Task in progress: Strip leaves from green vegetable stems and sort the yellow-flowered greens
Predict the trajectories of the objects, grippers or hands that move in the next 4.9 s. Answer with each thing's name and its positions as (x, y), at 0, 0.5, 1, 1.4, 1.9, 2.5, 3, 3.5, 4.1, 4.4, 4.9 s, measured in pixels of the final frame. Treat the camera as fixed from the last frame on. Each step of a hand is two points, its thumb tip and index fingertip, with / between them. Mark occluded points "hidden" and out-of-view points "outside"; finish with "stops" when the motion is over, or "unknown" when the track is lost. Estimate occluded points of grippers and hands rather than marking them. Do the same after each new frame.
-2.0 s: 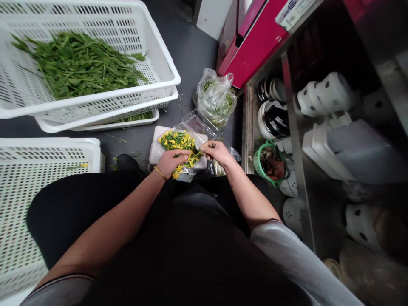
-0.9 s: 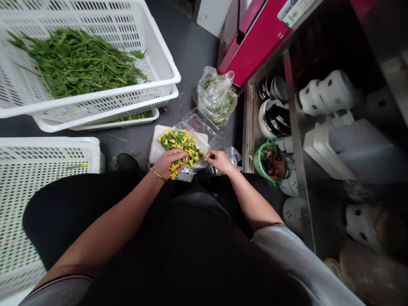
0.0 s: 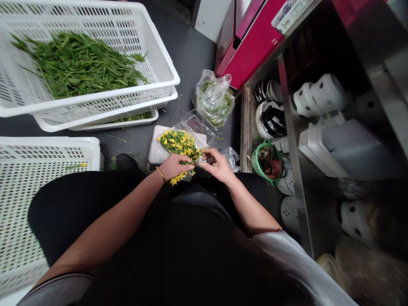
bunch of yellow-flowered greens: (180, 174) (182, 183) (173, 164) (181, 169) (178, 168) (179, 187) (178, 174) (179, 174) (174, 169) (176, 169) (173, 167)
left hand: (194, 168)/(196, 167) (197, 181)/(198, 180) (179, 151)/(187, 152) (193, 159)/(192, 156) (190, 157)/(190, 156) (194, 187)/(192, 187) (191, 164)/(190, 166) (193, 164)/(191, 166) (179, 157)/(187, 158) (186, 156)/(184, 159) (184, 154)/(181, 155)
right hand: (199, 163)/(199, 156) (200, 171)/(201, 175) (200, 150)/(199, 149) (194, 159)/(195, 161) (197, 155)/(199, 159) (199, 192)/(199, 193) (199, 149)/(201, 148) (196, 163)/(198, 166) (202, 159)/(205, 160) (202, 150)/(202, 150) (201, 148)/(201, 149)

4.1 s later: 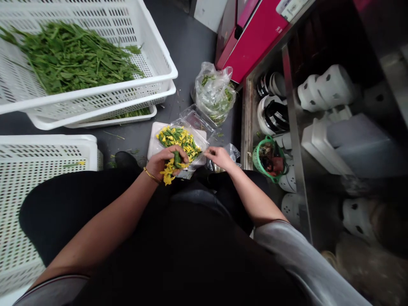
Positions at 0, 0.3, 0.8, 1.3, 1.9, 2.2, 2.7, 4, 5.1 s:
bunch of yellow-flowered greens: (171, 168) (174, 169) (171, 166) (181, 176) (180, 181) (175, 174) (178, 173) (176, 168) (177, 206)
left hand: (177, 156)/(185, 157) (184, 155)/(182, 157) (183, 153)/(180, 154) (195, 172)/(197, 170) (193, 176)/(195, 176) (186, 166)/(188, 167) (194, 162)/(193, 162) (186, 153)/(183, 157) (189, 195)/(185, 190)
right hand: (202, 157)/(205, 158) (202, 148)/(202, 147) (200, 146)/(201, 146) (199, 157)/(200, 159) (199, 163)/(201, 167) (203, 153)/(203, 151) (205, 148)/(209, 149) (196, 144)/(196, 143) (196, 210)/(198, 205)

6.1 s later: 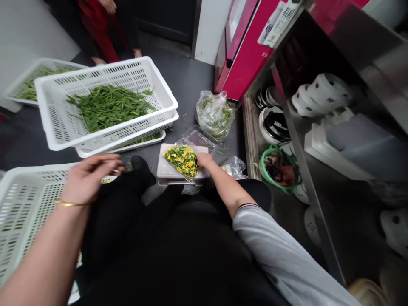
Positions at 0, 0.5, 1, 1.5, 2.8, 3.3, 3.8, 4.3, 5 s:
bunch of yellow-flowered greens: hidden (187, 180) (189, 182) (177, 180) (176, 180) (180, 185) (174, 192) (174, 186) (175, 188)
left hand: (119, 161)/(120, 158) (187, 177)/(186, 178) (192, 191)/(194, 180) (179, 171)/(181, 173) (183, 173)/(182, 174) (186, 177)/(184, 180) (184, 182)/(187, 190) (184, 174)/(184, 177) (187, 179)/(186, 178)

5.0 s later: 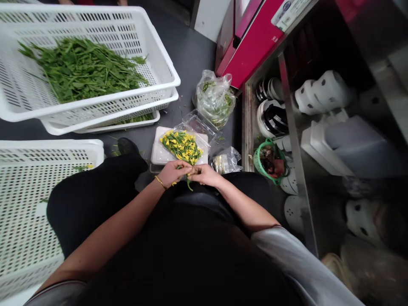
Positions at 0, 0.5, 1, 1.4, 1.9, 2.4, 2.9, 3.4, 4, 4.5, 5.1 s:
bunch of yellow-flowered greens: (178, 177) (182, 181) (176, 173) (178, 174) (177, 176) (177, 179) (180, 178) (180, 185) (179, 184) (180, 180) (184, 183)
left hand: (192, 169)/(189, 167) (191, 169)/(187, 173) (186, 163)/(186, 163) (187, 162)/(189, 166) (185, 166)/(189, 168) (190, 167)/(193, 167) (188, 164)/(192, 168) (189, 178)/(200, 175) (195, 175)/(195, 174) (190, 165)/(191, 173) (195, 173)/(196, 166)
right hand: (187, 176)/(192, 176) (190, 191)/(192, 193) (197, 156)/(196, 158) (194, 164)/(190, 163) (206, 148)/(204, 148) (200, 151)/(199, 148) (194, 170)/(193, 171) (200, 150)/(199, 150) (192, 158)/(193, 152) (194, 176)/(195, 175) (193, 167)/(193, 171)

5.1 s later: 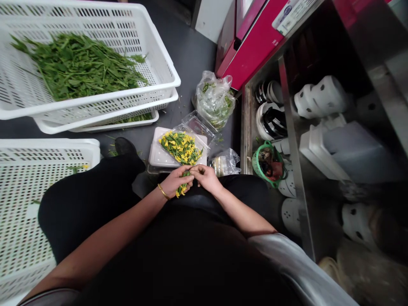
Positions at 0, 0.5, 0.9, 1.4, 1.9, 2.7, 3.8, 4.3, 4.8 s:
bunch of yellow-flowered greens: (183, 186) (175, 178) (180, 184) (176, 184) (177, 182) (178, 188) (176, 186) (178, 183) (177, 178)
left hand: (195, 176)/(196, 169) (184, 164)/(183, 166) (195, 179)/(192, 179) (185, 172)/(193, 172) (188, 165)/(188, 165) (190, 172)/(186, 179) (188, 178)/(187, 181) (189, 172)/(190, 175) (189, 167)/(190, 163)
right hand: (193, 170)/(193, 173) (190, 160)/(190, 160) (193, 169)/(194, 170) (186, 158)/(189, 155) (192, 166)/(194, 166) (194, 154)/(195, 154) (189, 179)/(195, 185) (191, 145)/(193, 143) (200, 158)/(201, 159)

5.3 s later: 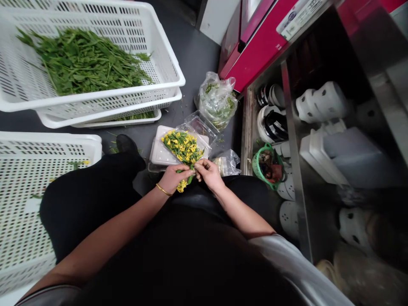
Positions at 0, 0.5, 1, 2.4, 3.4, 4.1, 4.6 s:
bunch of yellow-flowered greens: (183, 182) (181, 181) (182, 182) (185, 192) (185, 189) (184, 184) (181, 178)
left hand: (194, 172)/(190, 173) (191, 170)/(194, 169) (192, 166)/(195, 170) (196, 182)/(197, 186) (197, 179)/(196, 177) (196, 172)/(196, 172) (190, 166)/(189, 169)
right hand: (194, 164)/(195, 168) (192, 150)/(196, 151) (201, 167)/(201, 169) (196, 177)/(199, 180) (194, 152)/(195, 145) (195, 179)/(194, 177) (201, 170)/(202, 172)

